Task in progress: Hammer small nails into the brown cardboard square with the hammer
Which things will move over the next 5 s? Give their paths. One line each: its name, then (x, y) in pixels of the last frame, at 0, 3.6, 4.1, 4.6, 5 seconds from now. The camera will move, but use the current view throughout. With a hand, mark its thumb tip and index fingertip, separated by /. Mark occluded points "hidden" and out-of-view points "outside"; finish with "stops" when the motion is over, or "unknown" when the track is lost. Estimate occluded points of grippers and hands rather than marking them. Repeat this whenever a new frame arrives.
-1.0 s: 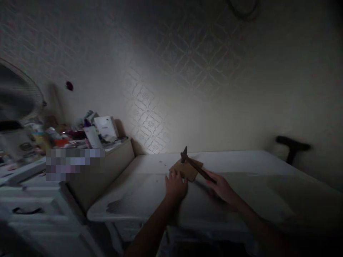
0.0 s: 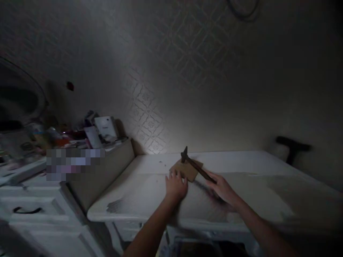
dark hammer with long handle: hidden (213, 167) (224, 168) (228, 172) (228, 172)
left hand: (186, 178)/(180, 172) (185, 178)/(180, 173) (186, 176)/(179, 171) (189, 179)/(181, 174) (184, 180)/(184, 182)

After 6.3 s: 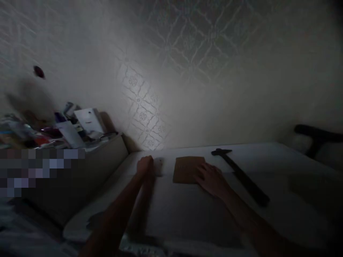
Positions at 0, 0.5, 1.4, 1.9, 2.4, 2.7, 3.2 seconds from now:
left hand: (151, 162)/(152, 163) (181, 160)/(182, 161) (187, 166)/(186, 168) (185, 165)/(186, 166) (187, 183)/(187, 173) (189, 182)/(187, 171) (189, 182)/(188, 175)
right hand: (195, 175)/(195, 167) (195, 175)/(195, 167) (195, 175)/(194, 167) (195, 175)/(194, 167) (196, 172)/(196, 166) (219, 175)/(212, 165) (237, 172)/(232, 171)

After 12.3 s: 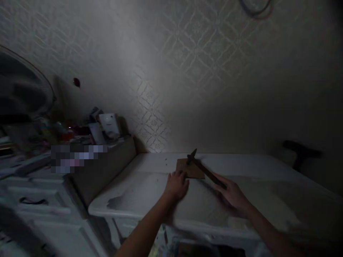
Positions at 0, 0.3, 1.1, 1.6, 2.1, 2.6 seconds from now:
dark hammer with long handle: (208, 173) (207, 172) (207, 172) (214, 170) (225, 169) (229, 176)

